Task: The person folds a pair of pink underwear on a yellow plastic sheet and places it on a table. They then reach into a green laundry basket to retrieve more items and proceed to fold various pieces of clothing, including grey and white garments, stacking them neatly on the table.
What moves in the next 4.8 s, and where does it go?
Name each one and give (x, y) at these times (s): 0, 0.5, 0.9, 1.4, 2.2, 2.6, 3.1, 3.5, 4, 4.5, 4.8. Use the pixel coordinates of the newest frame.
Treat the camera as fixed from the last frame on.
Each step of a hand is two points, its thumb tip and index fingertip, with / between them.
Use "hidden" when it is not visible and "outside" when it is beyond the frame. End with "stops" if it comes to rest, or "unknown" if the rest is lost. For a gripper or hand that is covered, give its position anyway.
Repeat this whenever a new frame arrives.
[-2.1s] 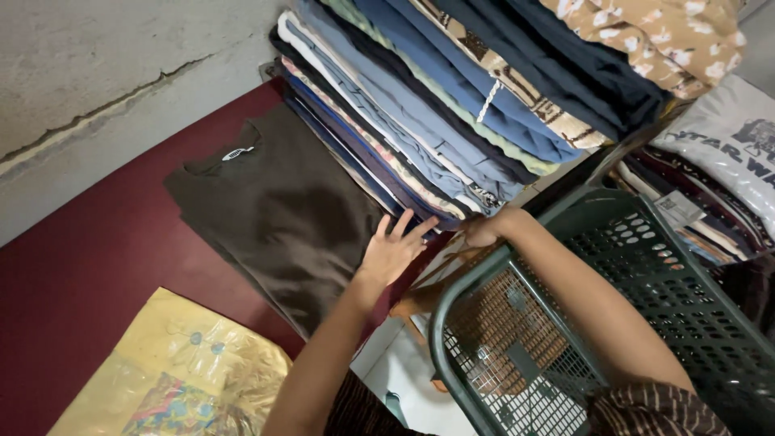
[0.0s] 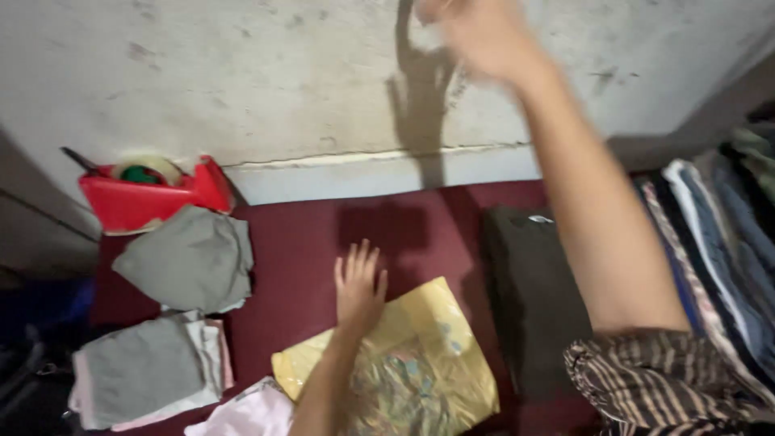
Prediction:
yellow plastic bag: (394, 369) (394, 369) (394, 369) (394, 369) (381, 390) (381, 391) (376, 382) stops
white paper receipt: hidden (418, 18) (416, 23) (421, 41) hidden hidden hidden hidden hidden hidden hidden
grey underwear with pink trim: (139, 369) (139, 369) (139, 369) (139, 369) (139, 369) (139, 369) (127, 364) (122, 372) (110, 354) (135, 360) (144, 356)
white underwear with navy waistband: (206, 363) (206, 363) (206, 363) (206, 363) (206, 363) (206, 363) (206, 363) (206, 363) (142, 351) (180, 352) (192, 347)
left hand: (383, 270)/(372, 245) (385, 271)/(375, 248) (384, 270)/(375, 247) (383, 270)/(372, 245) (368, 319)/(355, 294) (228, 375)/(200, 357) (164, 377)/(123, 354) (197, 390)/(111, 367) (136, 384)/(109, 363) (224, 394)/(126, 365) (197, 404)/(132, 358)
right hand: (405, 26)/(404, 1) (372, 86)/(369, 46) (378, 102)/(373, 67) (388, 156)/(387, 122) (412, 288)/(414, 265) (418, 286)/(419, 265) (419, 283)/(422, 263) (411, 277)/(411, 257) (225, 387)/(204, 368) (197, 347)/(188, 343) (211, 347)/(204, 338)

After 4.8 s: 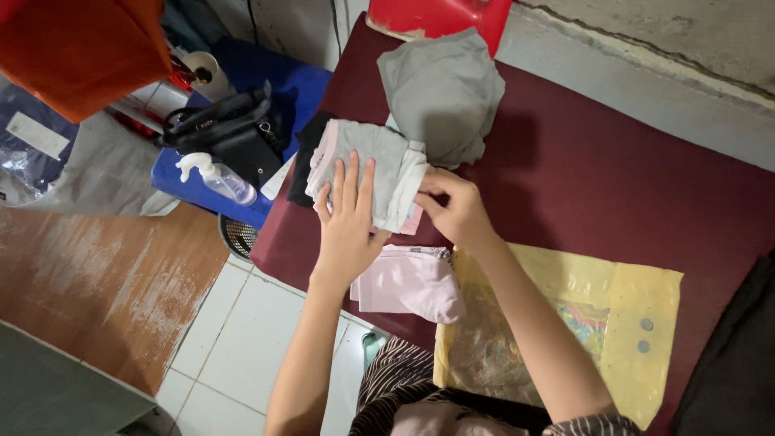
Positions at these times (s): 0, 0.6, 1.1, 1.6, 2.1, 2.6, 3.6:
grey underwear with pink trim: (367, 166) (351, 141) (352, 143) (325, 109) (332, 119) (339, 129) (368, 173)
white underwear with navy waistband: (408, 184) (387, 159) (399, 153) (361, 105) (341, 79) (382, 147) (404, 201)
light blue underwear: hidden (404, 178) (388, 154) (373, 132) (346, 105) (366, 183) (409, 211)
salmon pink underwear: (413, 218) (402, 197) (419, 158) (384, 149) (369, 124) (390, 197) (419, 218)
olive-grey garment: (442, 94) (442, 94) (442, 94) (442, 94) (442, 94) (442, 94) (395, 47)
left hand: (380, 233)/(367, 162) (369, 206)/(348, 141) (382, 231)/(392, 212) (359, 185)/(354, 173) (344, 164)/(338, 152) (364, 223)/(355, 215) (376, 67)/(358, 48)
right hand: (416, 195)/(416, 183) (406, 203)/(409, 200) (409, 176)/(406, 171) (415, 224)/(415, 211) (399, 209)/(408, 206) (442, 196)/(442, 182) (450, 175)/(442, 157)

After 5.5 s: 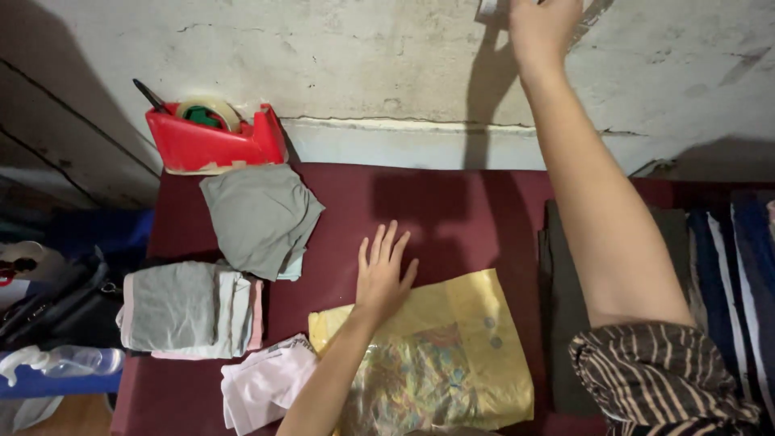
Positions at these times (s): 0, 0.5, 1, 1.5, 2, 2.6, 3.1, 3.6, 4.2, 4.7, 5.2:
yellow plastic bag: (426, 361) (426, 361) (426, 361) (426, 361) (426, 361) (426, 361) (426, 361) (426, 361) (500, 395) (451, 365) (451, 365)
white paper receipt: hidden hidden (495, 19) (496, 21) (560, 30) hidden hidden hidden hidden hidden hidden
grey underwear with pink trim: (171, 305) (171, 305) (171, 305) (171, 305) (171, 305) (171, 305) (171, 305) (171, 305) (171, 305) (212, 312) (193, 302)
left hand: (415, 264)/(405, 233) (416, 265)/(406, 234) (415, 264)/(405, 234) (414, 263)/(405, 233) (414, 263)/(404, 232) (424, 256)/(419, 231) (482, 333)/(475, 295) (503, 357)/(515, 326) (449, 361)/(446, 328) (261, 327)/(201, 310) (229, 328)/(193, 303)

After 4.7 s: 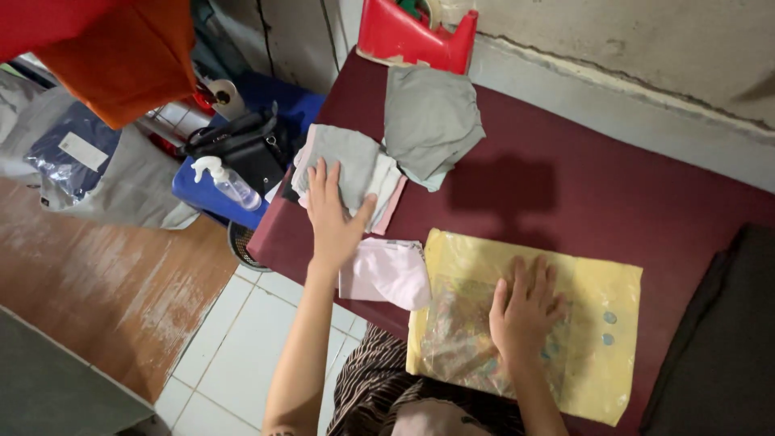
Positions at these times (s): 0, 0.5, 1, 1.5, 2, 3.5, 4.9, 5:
grey underwear with pink trim: (341, 163) (326, 156) (473, 233) (491, 268) (493, 271) (480, 261) stops
white underwear with navy waistband: (383, 179) (383, 179) (383, 179) (383, 179) (350, 179) (511, 271) stops
pale lilac-grey underwear: hidden hidden (308, 149) (308, 149) (308, 149) (351, 168) (350, 157) (354, 156)
left hand: (371, 196)/(333, 158) (342, 191)/(325, 157) (442, 271)/(464, 240) (348, 207)/(305, 197) (347, 174)/(321, 167) (337, 194)/(314, 187) (355, 153)/(337, 136) (354, 150)/(353, 136)
right hand: (502, 281)/(521, 259) (494, 270)/(511, 248) (564, 271)/(503, 245) (518, 280)/(506, 261) (512, 282)/(509, 263) (493, 275)/(509, 247) stops

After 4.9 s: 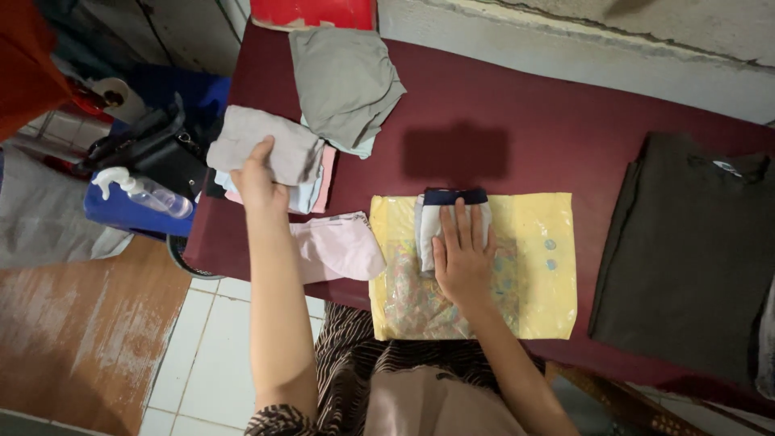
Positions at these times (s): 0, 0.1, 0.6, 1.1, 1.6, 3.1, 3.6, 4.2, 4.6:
white underwear with navy waistband: (454, 228) (455, 229) (444, 220) (432, 210) stops
pale lilac-grey underwear: (264, 145) (267, 144) (455, 250) (468, 235) (469, 236) (473, 235) (473, 234) (473, 233) (469, 226)
light blue underwear: (303, 194) (303, 194) (303, 194) (284, 165) (286, 161) (306, 153) (304, 137) (272, 134) (273, 135)
salmon pink underwear: (325, 178) (325, 178) (325, 178) (325, 178) (325, 178) (295, 171) (269, 152) (260, 144) (270, 138)
blue checked underwear: hidden hidden hidden hidden hidden (308, 192) (301, 177) (286, 173) (249, 158)
left hand: (269, 140)/(245, 124) (266, 138)/(263, 122) (458, 264)/(467, 216) (321, 198)/(287, 166) (260, 186)/(265, 156) (311, 219)/(302, 163) (273, 199)/(273, 169) (248, 187)/(268, 174) (142, 138)/(165, 111)
right hand: (436, 239)/(446, 208) (436, 241)/(448, 208) (473, 238)/(461, 220) (484, 218)/(481, 213) (485, 219)/(480, 213) (489, 225)/(481, 217) (489, 223)/(481, 216) (489, 221)/(482, 213) (487, 215)/(479, 208)

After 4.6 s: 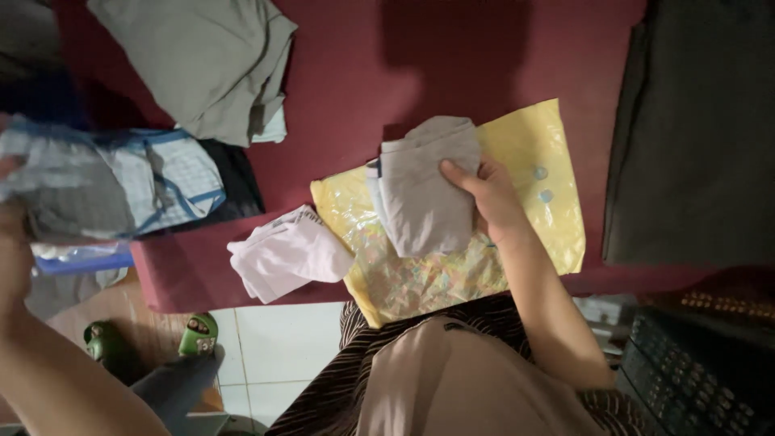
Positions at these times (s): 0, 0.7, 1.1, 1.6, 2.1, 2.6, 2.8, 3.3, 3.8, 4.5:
white underwear with navy waistband: (374, 176) (374, 176) (374, 176) (374, 176) hidden hidden hidden (417, 246) (427, 251) hidden
pale lilac-grey underwear: (427, 187) (432, 186) (428, 191) (540, 184) (420, 197) (413, 197) (415, 197) (417, 186) (424, 190) (422, 181)
light blue underwear: (112, 172) (115, 172) (150, 189) stops
salmon pink underwear: (158, 157) (166, 137) (233, 173) stops
left hand: (22, 201)/(30, 163) (212, 198)/(188, 132) (294, 208)/(305, 168) (437, 270)/(430, 243) (397, 234)/(379, 197) (402, 190)/(362, 164) (404, 202)/(372, 184) (401, 180)/(369, 160) (409, 206)/(392, 196) (420, 200)/(363, 165)
right hand: (447, 165)/(440, 158) (450, 163)/(445, 156) (447, 174)/(440, 162) (557, 168)/(557, 150) (447, 179)/(463, 148) (448, 194)/(451, 158) (453, 194)/(463, 159) (467, 184)/(472, 161) (458, 187)/(477, 161) (438, 200)/(438, 160)

